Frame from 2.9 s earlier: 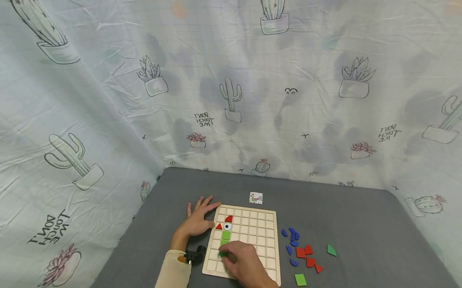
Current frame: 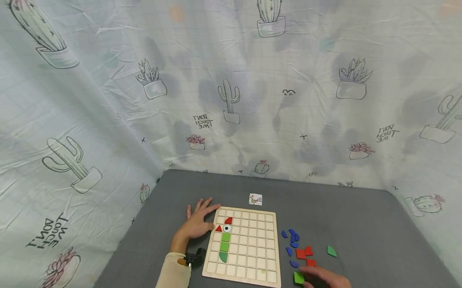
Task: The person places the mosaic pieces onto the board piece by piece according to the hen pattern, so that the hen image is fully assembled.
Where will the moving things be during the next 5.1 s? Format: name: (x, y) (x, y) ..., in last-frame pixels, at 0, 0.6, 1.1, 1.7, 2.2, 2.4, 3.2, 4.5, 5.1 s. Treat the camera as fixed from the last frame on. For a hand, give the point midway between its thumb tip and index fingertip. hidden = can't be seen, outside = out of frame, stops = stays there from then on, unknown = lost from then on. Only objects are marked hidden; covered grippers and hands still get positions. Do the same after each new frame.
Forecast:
light green square piece: (299, 278) (257, 262) (238, 257) (232, 257) stops
dark green quarter-circle piece: (331, 251) (331, 251) (331, 251) (331, 251) (331, 251) (331, 251) (331, 251) (336, 268) (316, 261)
right hand: (297, 280) (257, 264) (236, 260) (230, 260) (230, 260) (234, 261) (313, 243) (333, 268) (310, 261)

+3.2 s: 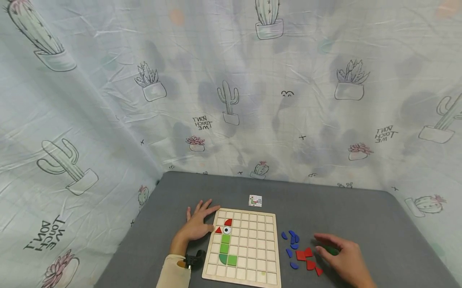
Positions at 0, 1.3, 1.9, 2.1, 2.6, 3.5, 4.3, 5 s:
dark green quarter-circle piece: (332, 251) (336, 270) (316, 263) (295, 261) (252, 261) (239, 261) stops
right hand: (312, 245) (333, 270) (310, 264) (289, 261) (245, 264) (235, 262) stops

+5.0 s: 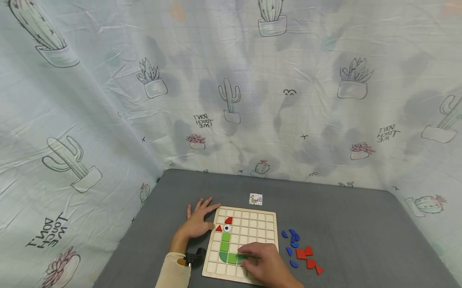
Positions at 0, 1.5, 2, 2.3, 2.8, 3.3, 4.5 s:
red quarter-circle piece: (308, 251) (308, 251) (307, 250) (311, 249) (312, 249) (295, 245) (237, 248)
right hand: (238, 260) (308, 255) (304, 250) (309, 251) (311, 252) (293, 247) (234, 251)

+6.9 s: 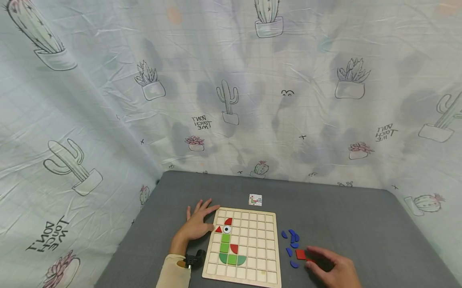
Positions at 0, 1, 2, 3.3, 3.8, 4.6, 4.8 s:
red square piece: (300, 254) (298, 252) (248, 248) (243, 250) stops
right hand: (304, 259) (298, 253) (248, 250) (243, 252) (283, 252) (309, 264) (308, 267)

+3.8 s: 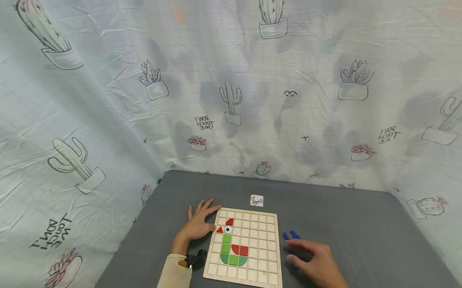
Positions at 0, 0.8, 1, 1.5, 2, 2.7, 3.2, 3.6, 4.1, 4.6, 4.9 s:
red quarter-circle piece: (313, 265) (313, 265) (313, 265) (309, 264) (297, 256) (264, 251) (255, 251) stops
right hand: (285, 253) (310, 266) (309, 269) (306, 268) (294, 257) (258, 252) (248, 254) stops

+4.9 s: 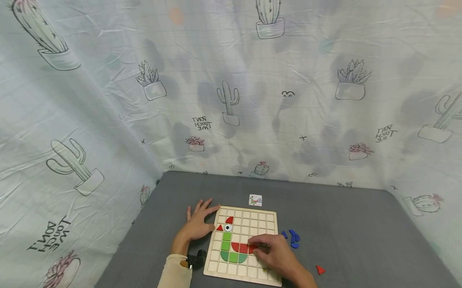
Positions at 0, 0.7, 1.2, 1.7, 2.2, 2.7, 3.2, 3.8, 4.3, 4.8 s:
red triangle piece: (320, 270) (320, 270) (320, 270) (320, 269) (316, 268) (278, 262) (240, 264) (231, 267) (231, 270) (231, 271)
right hand: (248, 251) (305, 260) (319, 271) (316, 272) (311, 270) (273, 265) (234, 269) (225, 272) (225, 277) (247, 272)

